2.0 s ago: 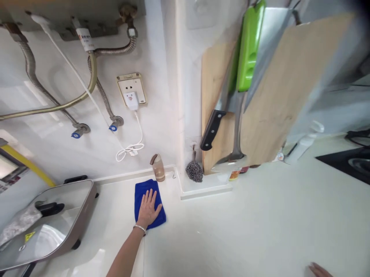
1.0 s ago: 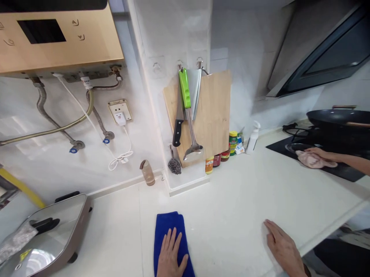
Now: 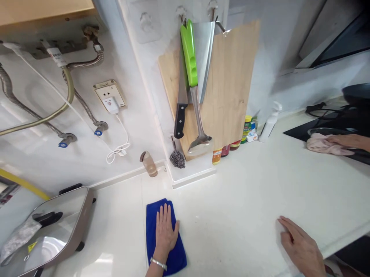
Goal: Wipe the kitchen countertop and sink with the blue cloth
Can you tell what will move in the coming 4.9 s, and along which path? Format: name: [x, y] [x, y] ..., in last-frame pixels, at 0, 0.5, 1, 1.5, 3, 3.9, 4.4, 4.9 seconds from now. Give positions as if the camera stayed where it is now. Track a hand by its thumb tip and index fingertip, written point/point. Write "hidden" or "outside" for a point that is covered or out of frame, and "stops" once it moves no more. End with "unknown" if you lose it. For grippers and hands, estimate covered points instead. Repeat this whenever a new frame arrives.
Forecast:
blue cloth: [165, 236] [163, 221] [163, 237] [163, 220] [211, 236] [221, 221] [249, 210] [247, 206]
left hand: [175, 221]/[170, 206] [173, 210]/[168, 198] [169, 234]/[165, 218] [173, 217]/[167, 203] [227, 260]/[226, 229] [166, 220]/[163, 208] [172, 213]/[166, 202] unknown
right hand: [285, 233]/[280, 219] [285, 233]/[279, 218] [283, 233]/[280, 218] [284, 233]/[280, 219] [284, 230]/[278, 217] [219, 220]/[217, 202] [244, 196]/[244, 185] [238, 189]/[243, 178]

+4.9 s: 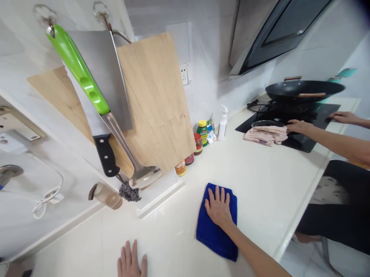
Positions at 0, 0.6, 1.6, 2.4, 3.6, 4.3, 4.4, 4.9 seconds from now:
blue cloth: [218, 220] [215, 215] [228, 175] [216, 173] [258, 233] [191, 247] [167, 262] outside
right hand: [207, 202]/[210, 189] [205, 202]/[202, 189] [216, 166]/[213, 158] [207, 166]/[206, 158] [238, 220]/[230, 203] [175, 234]/[171, 217] [152, 252]/[148, 232] outside

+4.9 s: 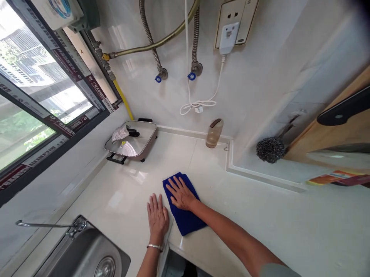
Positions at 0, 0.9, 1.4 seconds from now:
blue cloth: [184, 203] outside [301, 276]
right hand: [172, 199]/[166, 186] outside/[336, 276] [272, 244]/[270, 223]

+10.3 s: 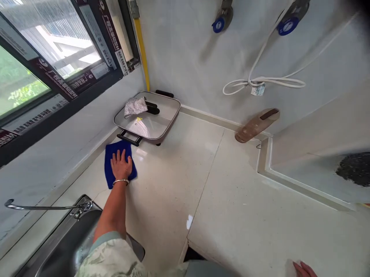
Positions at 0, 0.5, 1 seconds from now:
blue cloth: [120, 163] [117, 166] [155, 180]
left hand: [129, 158]/[124, 151] [128, 161]/[121, 154] [168, 180]/[163, 167]

